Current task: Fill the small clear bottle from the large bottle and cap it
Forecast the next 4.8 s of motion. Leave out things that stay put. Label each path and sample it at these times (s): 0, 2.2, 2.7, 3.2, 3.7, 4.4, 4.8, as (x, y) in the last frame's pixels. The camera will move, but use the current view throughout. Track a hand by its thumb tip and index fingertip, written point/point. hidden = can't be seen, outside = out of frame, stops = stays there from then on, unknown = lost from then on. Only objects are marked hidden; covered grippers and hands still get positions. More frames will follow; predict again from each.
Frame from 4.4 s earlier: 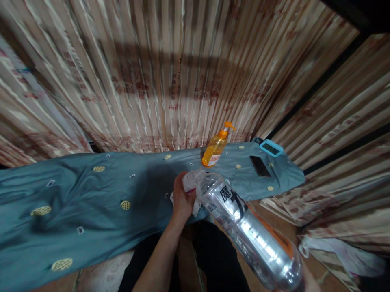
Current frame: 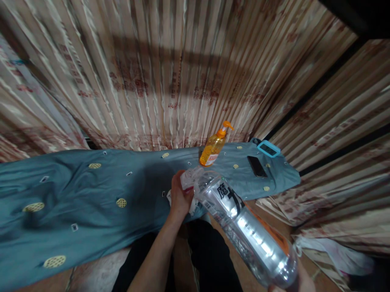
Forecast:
large clear bottle with silver label: (244, 227) hidden hidden (239, 223) (239, 221) (239, 218) (240, 216)

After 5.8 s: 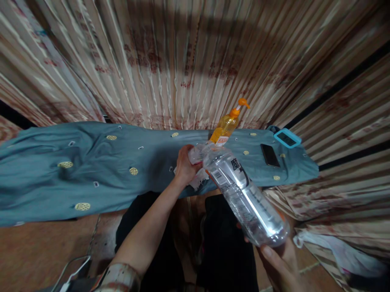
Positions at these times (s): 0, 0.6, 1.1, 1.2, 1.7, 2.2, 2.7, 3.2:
right hand: (261, 240)/(263, 210) (268, 238)/(273, 207) (266, 235)/(272, 203) (265, 237)/(274, 202) (264, 243)/(270, 206) (263, 240)/(270, 209) (266, 233)/(269, 205) (265, 231)/(268, 205)

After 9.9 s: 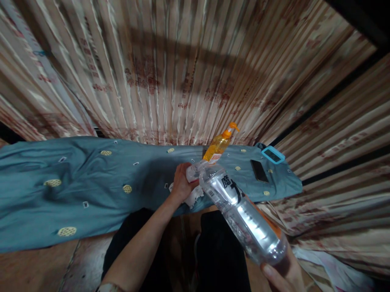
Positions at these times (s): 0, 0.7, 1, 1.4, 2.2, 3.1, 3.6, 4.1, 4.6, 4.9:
right hand: (264, 255)/(263, 223) (263, 254)/(263, 224) (263, 256)/(263, 224) (262, 256)/(261, 223) (263, 246)/(258, 224) (268, 250)/(266, 224) (268, 249)/(265, 223) (266, 249)/(265, 225) (268, 245)/(263, 221) (266, 243)/(259, 220)

